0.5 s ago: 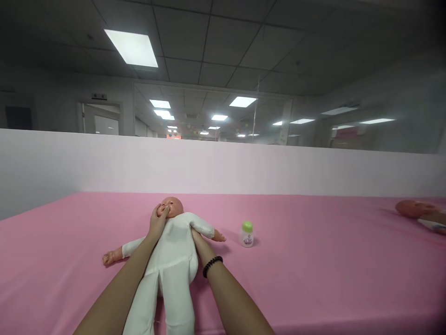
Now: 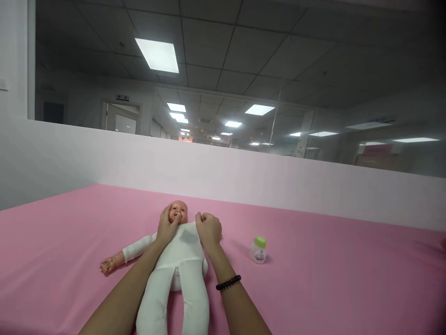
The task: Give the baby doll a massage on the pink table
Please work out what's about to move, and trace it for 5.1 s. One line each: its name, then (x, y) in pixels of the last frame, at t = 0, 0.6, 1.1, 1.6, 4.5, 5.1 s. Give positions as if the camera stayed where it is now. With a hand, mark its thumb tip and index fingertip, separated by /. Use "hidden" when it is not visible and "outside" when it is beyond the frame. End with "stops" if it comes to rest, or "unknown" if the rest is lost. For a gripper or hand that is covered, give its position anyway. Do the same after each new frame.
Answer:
left hand: (176, 211)/(168, 204) (182, 216)/(181, 213) (181, 213)/(184, 209) (184, 207)/(182, 204) (183, 218)/(181, 205) unknown
right hand: (199, 214)/(198, 226) (187, 213)/(190, 212) (186, 209)/(192, 209) (186, 209)/(191, 208) (186, 220)/(191, 207) (185, 218)/(188, 207)

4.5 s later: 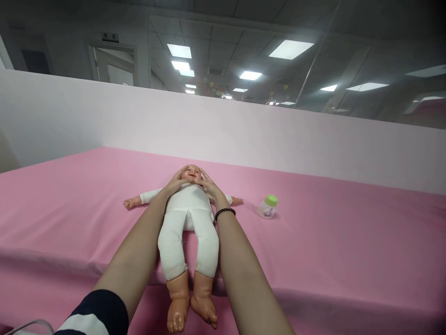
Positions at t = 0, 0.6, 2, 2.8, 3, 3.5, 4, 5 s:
small clear bottle with green cap: (268, 207) (268, 207) (268, 207) (268, 207) (268, 207) (268, 207) (268, 207) (227, 212)
right hand: (195, 180)/(200, 169) (193, 179)/(196, 168) (193, 179)/(197, 168) (192, 179)/(197, 169) (194, 178)/(197, 168) (192, 177)/(197, 168) (206, 192)/(207, 197) (219, 198)/(216, 197)

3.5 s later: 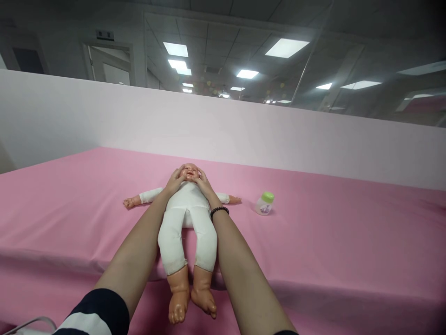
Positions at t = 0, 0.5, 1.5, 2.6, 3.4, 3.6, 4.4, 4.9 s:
small clear bottle with green cap: (265, 203) (265, 203) (225, 209) (239, 209) stops
left hand: (188, 175)/(185, 165) (176, 190)/(175, 181) (178, 167)/(192, 171) (169, 167)/(183, 168) (190, 190)/(194, 190) (188, 186)/(192, 184) (185, 184)/(188, 183) (188, 192)/(192, 193)
right hand: (190, 176)/(196, 167) (205, 190)/(205, 196) (217, 196)/(214, 195) (220, 177)/(219, 174) (182, 198)/(179, 201) (179, 197)/(174, 191) (185, 190)/(191, 182) (186, 193)/(182, 192)

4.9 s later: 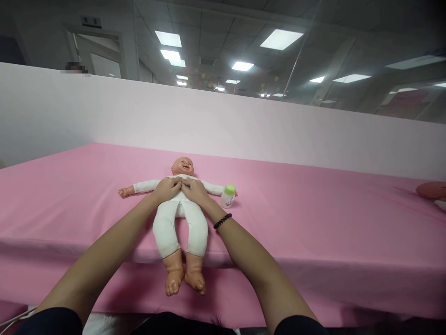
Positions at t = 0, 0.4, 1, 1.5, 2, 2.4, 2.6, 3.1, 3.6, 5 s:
left hand: (183, 184)/(187, 185) (180, 182)/(176, 190) (180, 181)/(183, 179) (181, 182)/(184, 182) (183, 184)/(178, 190) unknown
right hand: (182, 184)/(177, 184) (183, 183)/(191, 187) (183, 182)/(194, 176) (184, 184)/(179, 182) (187, 186)/(185, 191) (184, 185)/(187, 177) (185, 185)/(188, 189) (181, 185)/(189, 176) (182, 183)/(182, 174) (217, 174)/(217, 173)

